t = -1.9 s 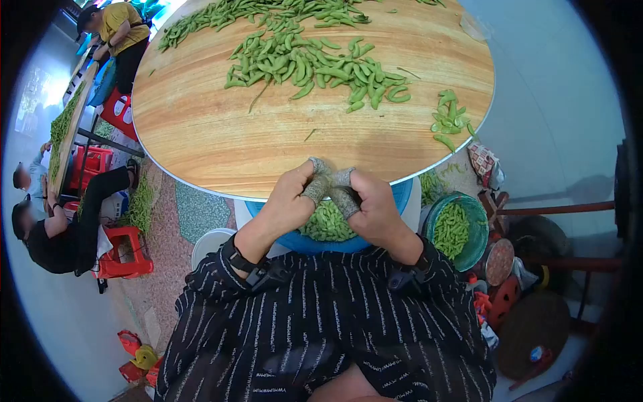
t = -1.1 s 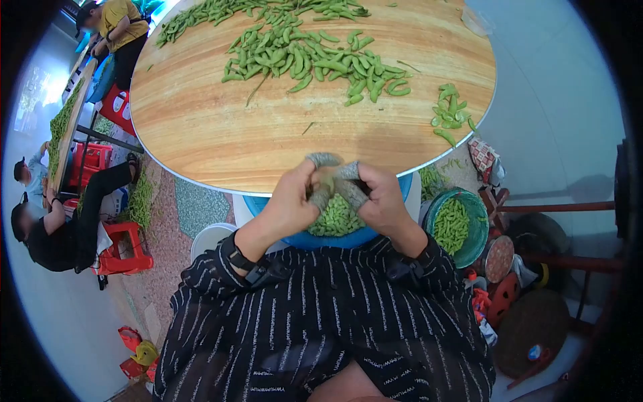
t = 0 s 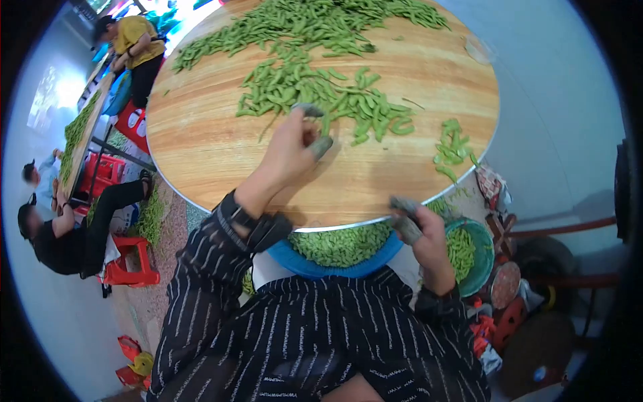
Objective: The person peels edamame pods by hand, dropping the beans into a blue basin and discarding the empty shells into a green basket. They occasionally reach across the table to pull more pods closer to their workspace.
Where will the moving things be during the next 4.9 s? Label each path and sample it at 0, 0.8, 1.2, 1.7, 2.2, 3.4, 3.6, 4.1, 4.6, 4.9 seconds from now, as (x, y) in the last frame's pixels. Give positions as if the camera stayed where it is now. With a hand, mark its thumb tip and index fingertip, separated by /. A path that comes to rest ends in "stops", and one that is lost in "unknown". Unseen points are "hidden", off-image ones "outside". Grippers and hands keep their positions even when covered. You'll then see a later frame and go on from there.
green edamame pod: (325, 123) (336, 200) (340, 203) (344, 213) (347, 214) (347, 209) (338, 204) (332, 207) (334, 219) (336, 226)
left hand: (327, 141)/(318, 120) (309, 228)/(313, 213) (311, 231)/(317, 216) (326, 217)/(339, 221) (333, 233)/(336, 215) (335, 208)/(335, 214) (342, 214)/(337, 212) (326, 209)/(332, 207) (326, 228)/(330, 216) (329, 227)/(333, 217)
right hand: (398, 220)/(395, 205) (339, 213)/(333, 208) (342, 215)/(334, 208) (349, 223)/(342, 215) (354, 220)/(348, 211) (350, 229)/(342, 219) (348, 230)/(343, 224) (345, 231)/(341, 220) (340, 231)/(333, 220) (347, 233)/(344, 220)

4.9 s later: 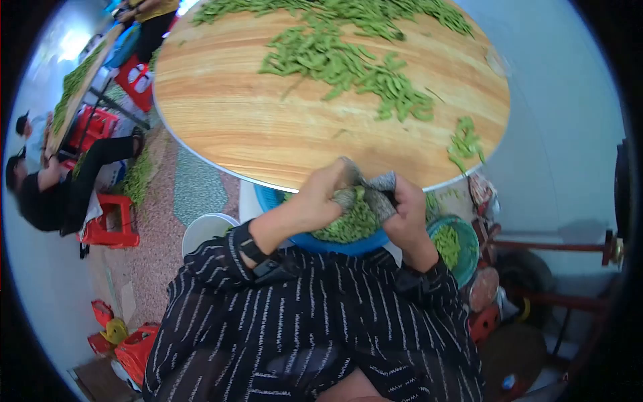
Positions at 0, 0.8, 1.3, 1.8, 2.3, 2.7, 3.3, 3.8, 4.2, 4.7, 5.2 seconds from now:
green edamame pod: (403, 110) (403, 110) (401, 115) (398, 124) (384, 165) (375, 168) (370, 172) (370, 173) (366, 176) (359, 177) (352, 172)
left hand: (352, 193)/(358, 182) (381, 156)/(380, 149) (397, 108)/(396, 109) (390, 140)/(392, 135) (362, 183)/(379, 163) (361, 183)/(366, 167) (372, 186)/(368, 170) (364, 180)/(364, 176) (361, 187)/(368, 172) (351, 166)/(358, 179) (363, 180)/(358, 176)
right hand: (370, 201)/(370, 187) (482, 231)/(482, 222) (441, 192)/(441, 181) (428, 173)/(419, 160) (391, 178)/(385, 174) (384, 178)/(380, 167) (378, 181)/(374, 173) (374, 186)/(373, 179) (375, 184)/(371, 179) (368, 189)/(365, 180) (364, 187)/(362, 181)

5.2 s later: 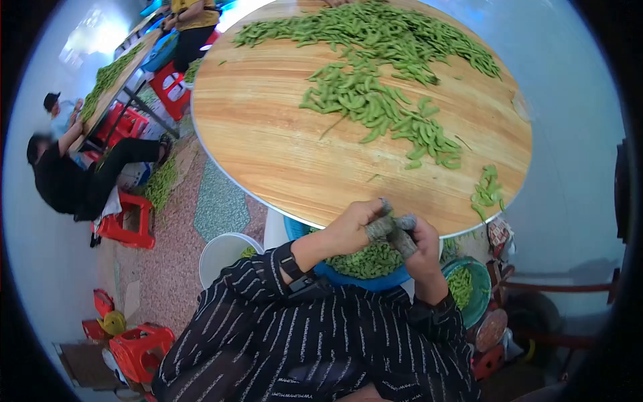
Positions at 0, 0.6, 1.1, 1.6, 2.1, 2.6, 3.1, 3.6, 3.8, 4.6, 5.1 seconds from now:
green edamame pod: hidden hidden hidden hidden (423, 206) (415, 214) (413, 220) (410, 222) (412, 223) (399, 221) (408, 229)
left hand: (393, 226)/(389, 223) (378, 215)/(386, 208) (418, 207)/(417, 201) (419, 156)/(419, 150) (415, 212)/(412, 199) (395, 226)/(398, 216) (380, 234)/(396, 217) (387, 235)/(398, 224) (404, 232)/(405, 229) (399, 225)/(400, 223) (385, 230)/(396, 224)
right hand: (393, 233)/(393, 227) (393, 229)/(393, 220) (487, 277)/(489, 272) (456, 248)/(458, 236) (433, 212)/(427, 201) (429, 223)/(420, 218) (425, 228)/(419, 230) (417, 230)/(412, 221) (416, 231)/(410, 220) (404, 238)/(403, 229) (420, 240)/(419, 230)

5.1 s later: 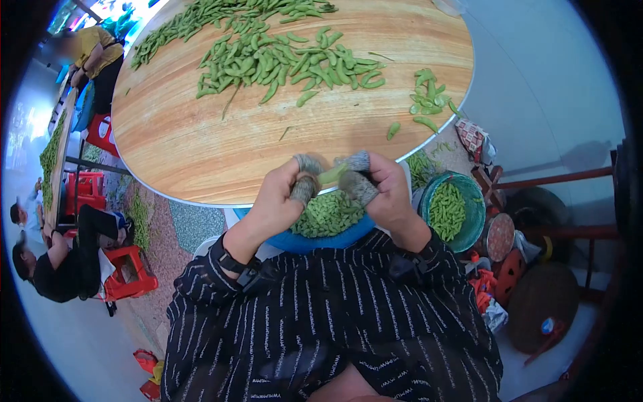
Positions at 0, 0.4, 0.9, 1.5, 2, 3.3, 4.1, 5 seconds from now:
short edamame pod: (393, 131) (390, 138) (387, 146) (339, 159) (339, 162) (323, 174) (313, 176) (329, 170)
left hand: (309, 184)/(318, 174) (385, 132)/(398, 122) (372, 155)/(370, 143) (316, 178)/(327, 158) (318, 179)/(323, 166) (317, 166)/(324, 167) (316, 182)/(312, 162) (316, 179)/(319, 167)
right hand: (346, 182)/(340, 172) (460, 199)/(458, 189) (400, 157)/(394, 138) (351, 166)/(344, 159) (343, 172)/(339, 169) (331, 179)/(328, 174) (323, 177)/(318, 172) (342, 175)/(337, 161)

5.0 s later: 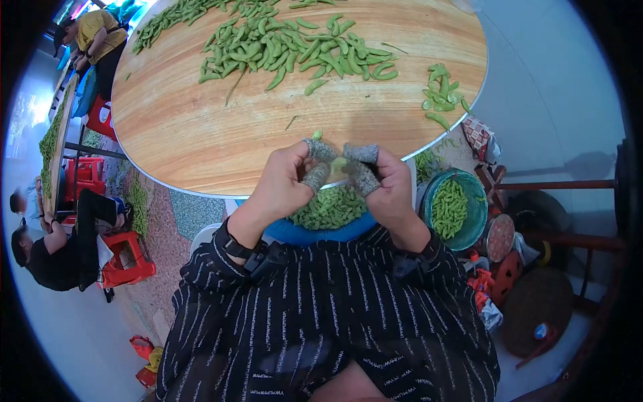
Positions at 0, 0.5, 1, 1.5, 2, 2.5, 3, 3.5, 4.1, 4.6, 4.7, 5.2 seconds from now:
short edamame pod: (339, 164) (404, 168) hidden hidden hidden hidden hidden hidden hidden hidden hidden hidden
green edamame pod: (315, 85) (315, 85) (315, 81) (330, 146) (333, 159) (336, 164) (331, 157) (322, 156) (319, 164) (324, 162) (325, 161) (329, 158)
left hand: (323, 173)/(327, 159) (328, 188)/(331, 182) (309, 88)/(299, 83) (315, 163)/(316, 155) (306, 177)/(314, 162) (311, 177)/(315, 167) (316, 173)/(319, 156) (300, 155)/(322, 154) (309, 168)/(307, 158) (305, 169)/(309, 159) (306, 170)/(311, 161) (304, 180)/(308, 163)
right hand: (352, 170)/(347, 155) (411, 173)/(409, 161) (438, 164)/(434, 148) (344, 158)/(335, 159) (341, 166)/(336, 169) (345, 165)/(340, 167) (343, 164)/(337, 164) (334, 164)/(324, 158) (331, 176)/(325, 173) (327, 185)/(327, 177) (330, 186)/(329, 178) (344, 162)/(338, 161)

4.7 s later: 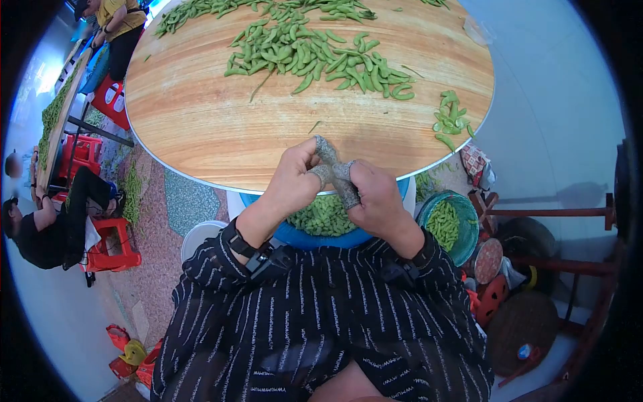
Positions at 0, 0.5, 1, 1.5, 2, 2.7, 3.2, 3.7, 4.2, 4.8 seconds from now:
green edamame pod: (348, 166) (352, 164) (354, 165) (353, 166) (353, 168) (352, 163) (371, 161) hidden hidden hidden
left hand: (328, 172)/(335, 164) (327, 181)/(332, 166) (342, 180)/(343, 172) (341, 191)/(348, 178) (338, 176)/(341, 167) (331, 166)/(339, 166) (333, 164)/(339, 161) (335, 166)/(339, 163) (337, 168)/(338, 166) (336, 163)/(338, 160)
right hand: (350, 189)/(351, 181) (367, 168)/(361, 167) (360, 173)/(351, 166) (353, 175)/(347, 172) (350, 181)/(346, 173) (354, 172)/(349, 161) (370, 173)/(370, 148) (353, 183)/(346, 170) stops

